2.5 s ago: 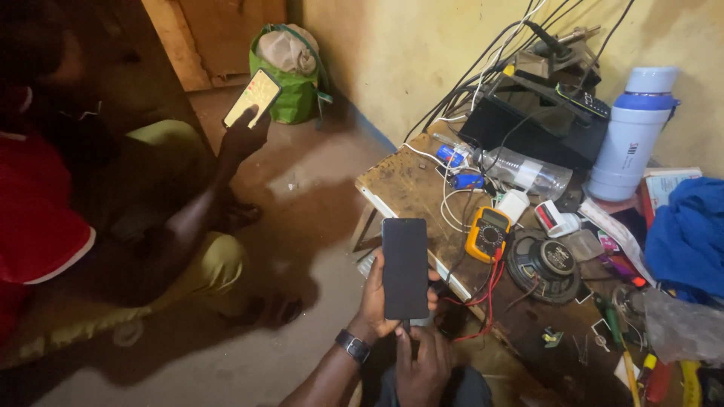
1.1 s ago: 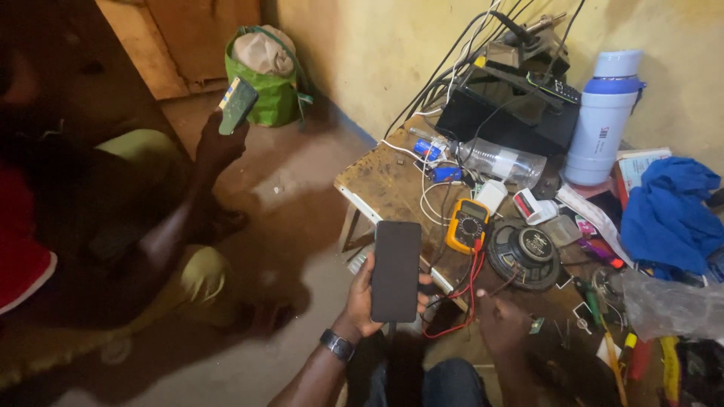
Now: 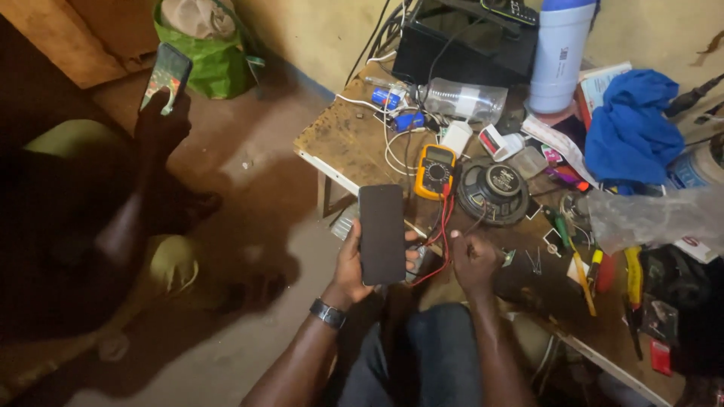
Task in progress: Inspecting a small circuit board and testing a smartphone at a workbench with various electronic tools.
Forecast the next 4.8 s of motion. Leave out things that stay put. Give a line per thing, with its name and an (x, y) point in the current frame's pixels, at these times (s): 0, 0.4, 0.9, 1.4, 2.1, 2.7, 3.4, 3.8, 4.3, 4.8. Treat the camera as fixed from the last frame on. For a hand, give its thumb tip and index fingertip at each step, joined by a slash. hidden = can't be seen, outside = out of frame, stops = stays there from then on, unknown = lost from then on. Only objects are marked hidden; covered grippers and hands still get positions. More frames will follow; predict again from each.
left hand: (360, 219)/(392, 217) (360, 221)/(393, 218) (357, 220)/(395, 220) (355, 219)/(407, 231) (358, 222)/(399, 223) (356, 219)/(406, 231) stops

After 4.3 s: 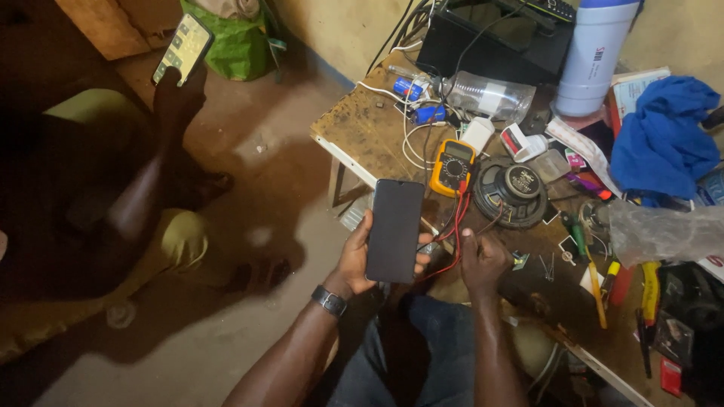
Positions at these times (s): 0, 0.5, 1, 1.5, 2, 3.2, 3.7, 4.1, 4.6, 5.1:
left hand: (369, 206)/(419, 225) (368, 207)/(420, 228) (374, 210)/(422, 226) (374, 209)/(423, 231) (373, 209)/(422, 230) (378, 213)/(418, 222) stops

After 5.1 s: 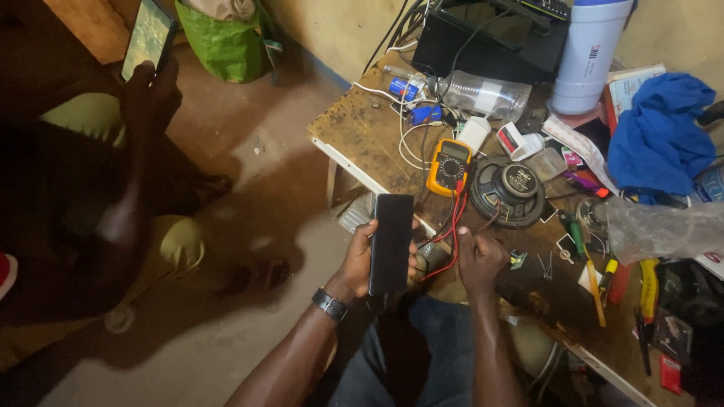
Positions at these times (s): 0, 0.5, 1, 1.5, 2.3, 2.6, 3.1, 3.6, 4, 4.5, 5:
left hand: (375, 217)/(410, 237) (373, 215)/(417, 236) (359, 210)/(422, 235) (358, 215)/(423, 242) (360, 212)/(421, 234) (365, 213)/(423, 235) (365, 214)/(423, 234) (364, 212)/(423, 229) (363, 212)/(422, 232) (357, 211)/(417, 232) (367, 216)/(426, 241)

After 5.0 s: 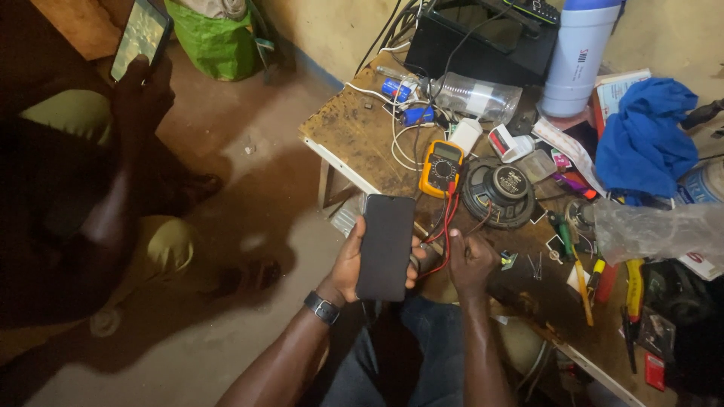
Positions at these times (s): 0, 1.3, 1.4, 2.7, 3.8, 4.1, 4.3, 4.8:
left hand: (359, 218)/(418, 242) (354, 216)/(409, 236) (354, 217)/(410, 236) (353, 216)/(409, 233) (357, 215)/(410, 234) (356, 215)/(409, 233) (353, 213)/(408, 230) (350, 212)/(405, 226)

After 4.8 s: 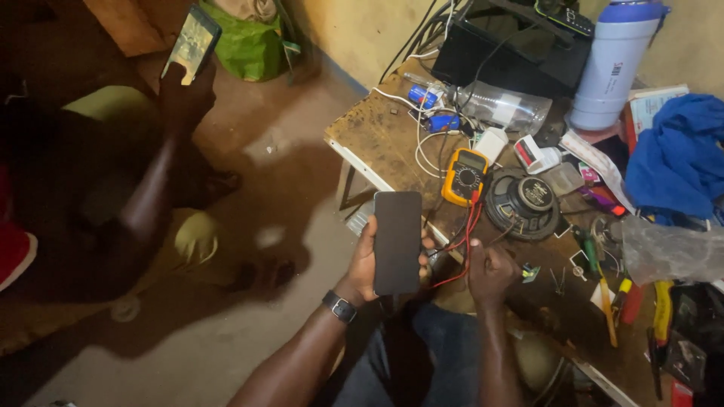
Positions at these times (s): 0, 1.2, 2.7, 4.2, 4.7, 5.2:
black smartphone: (397, 243) (388, 229) (392, 239) (432, 314) stops
black charging cable: (396, 302) (400, 287) (422, 301) (472, 260) (472, 245) (474, 254)
left hand: (372, 215)/(427, 232) (353, 210)/(411, 211) (365, 221)/(411, 222) (420, 277)/(468, 290) (420, 274)/(463, 279) (417, 273)/(469, 292)
right hand: (479, 240)/(480, 266) (447, 268)/(443, 273) (410, 295)/(421, 291) (480, 355)/(478, 339) (451, 339)/(454, 315) (493, 339)/(491, 311)

